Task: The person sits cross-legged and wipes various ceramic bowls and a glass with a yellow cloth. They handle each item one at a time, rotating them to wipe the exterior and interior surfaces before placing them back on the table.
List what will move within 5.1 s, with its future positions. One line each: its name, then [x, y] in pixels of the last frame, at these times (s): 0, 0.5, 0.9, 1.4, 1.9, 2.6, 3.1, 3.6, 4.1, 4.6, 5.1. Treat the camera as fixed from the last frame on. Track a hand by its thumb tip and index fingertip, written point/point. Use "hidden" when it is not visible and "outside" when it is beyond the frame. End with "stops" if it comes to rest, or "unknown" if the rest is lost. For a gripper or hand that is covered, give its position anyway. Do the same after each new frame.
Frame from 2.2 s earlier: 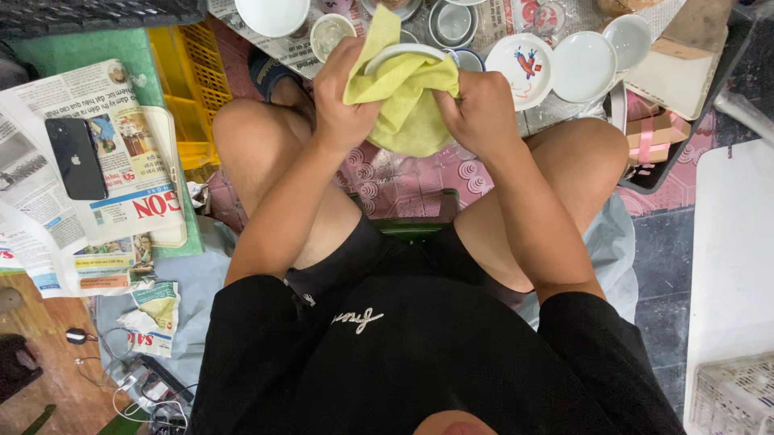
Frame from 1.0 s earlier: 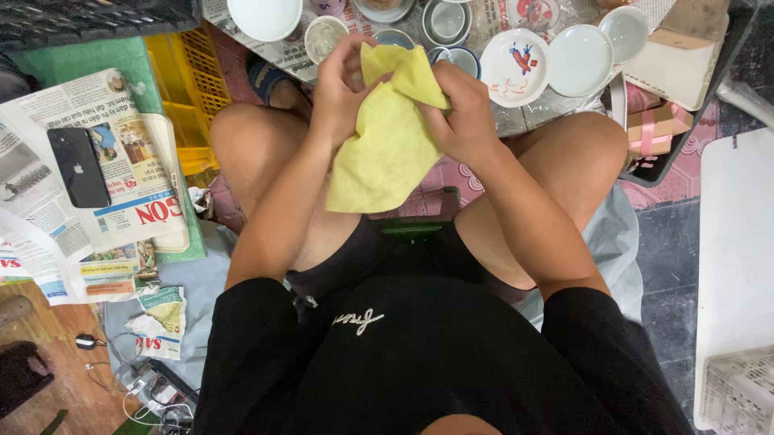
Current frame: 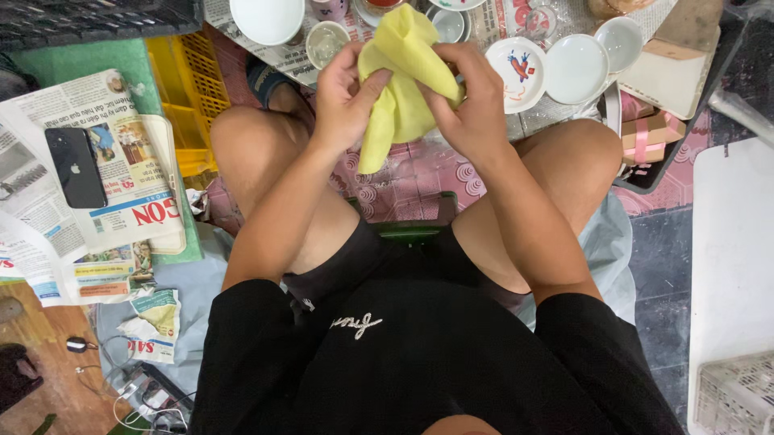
yellow cloth: [399, 80] [400, 90] [397, 88] [409, 92] [391, 91] [395, 68] [400, 73] [402, 83] [398, 82] [387, 81] [397, 75]
left hand: [388, 72]/[385, 51] [380, 76]/[367, 69] [369, 72]/[367, 58] [381, 81]/[371, 78] [371, 68]/[362, 65] [372, 72]/[364, 56] [375, 74]/[368, 63] [387, 80]/[390, 68] [378, 76]/[369, 76] [368, 74]/[353, 77] [371, 80]/[385, 58]
right hand: [426, 79]/[434, 55] [432, 96]/[433, 82] [421, 112]/[443, 89] [449, 63]/[469, 48] [436, 91]/[429, 74] [425, 76]/[436, 65] [436, 74]/[441, 58] [432, 82]/[455, 55] [436, 71]/[448, 68] [426, 83]/[423, 71] [422, 89]/[414, 76]

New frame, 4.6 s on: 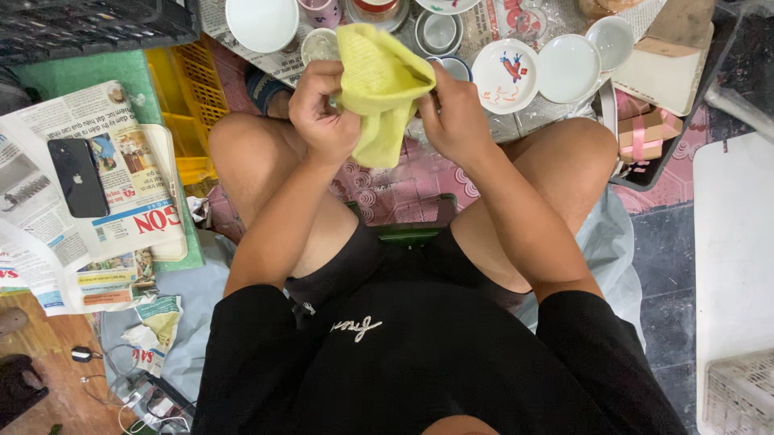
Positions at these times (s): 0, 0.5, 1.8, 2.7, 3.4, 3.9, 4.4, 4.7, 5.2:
yellow cloth: [381, 87] [391, 81] [406, 87] [405, 65] [386, 86] [404, 87] [399, 83] [394, 86] [387, 83]
left hand: [362, 81]/[348, 84] [366, 87]/[379, 65] [383, 78]/[370, 78] [364, 86]/[355, 73] [368, 83]/[360, 74] [386, 82]/[376, 66] [382, 89]/[377, 75] [379, 87]/[369, 76] [376, 88]/[379, 75]
right hand: [420, 89]/[417, 77] [416, 94]/[408, 82] [434, 75]/[428, 69] [430, 78]/[432, 48] [415, 93]/[420, 67] [437, 84]/[439, 67] [429, 86]/[438, 69] [422, 93]/[422, 83] [429, 96]/[424, 74]

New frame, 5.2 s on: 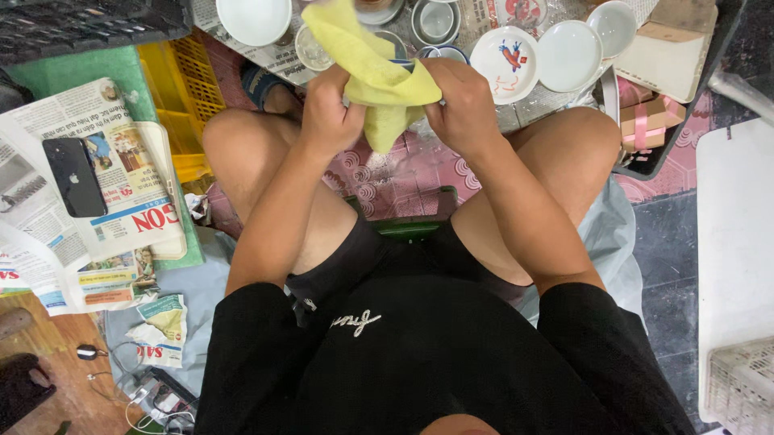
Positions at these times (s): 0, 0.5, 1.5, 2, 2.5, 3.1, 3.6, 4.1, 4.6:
yellow cloth: [380, 75] [378, 76] [374, 64] [388, 80] [392, 101] [391, 98] [392, 85] [378, 74] [392, 77]
left hand: [368, 81]/[371, 67] [370, 83]/[368, 72] [369, 83]/[373, 72] [383, 86]/[379, 86] [377, 87]/[380, 72] [376, 73]/[367, 67] [381, 76]/[373, 49] [369, 77]/[370, 67] [386, 93]/[388, 77]
right hand: [424, 88]/[418, 65] [424, 83]/[424, 66] [432, 81]/[423, 55] [412, 89]/[423, 49] [417, 81]/[418, 63] [418, 84]/[420, 70] [424, 79]/[413, 36] [413, 98]/[428, 53] [440, 66]/[455, 49]

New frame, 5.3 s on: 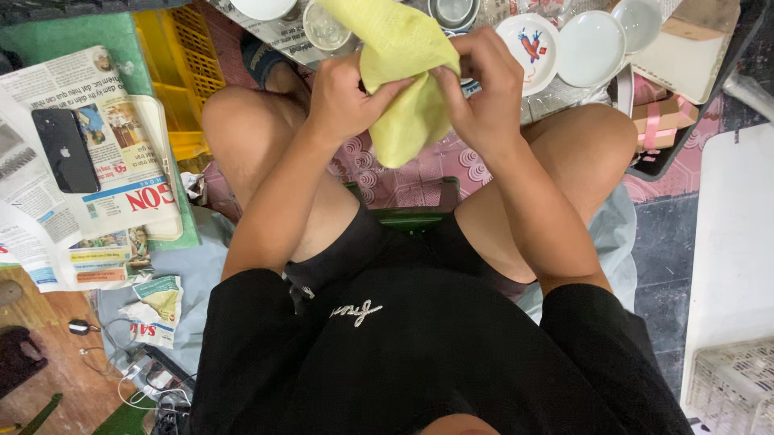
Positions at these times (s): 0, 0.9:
left hand: [407, 76]/[398, 56] [365, 39]/[357, 14]
right hand: [433, 63]/[446, 51] [419, 77]/[432, 59]

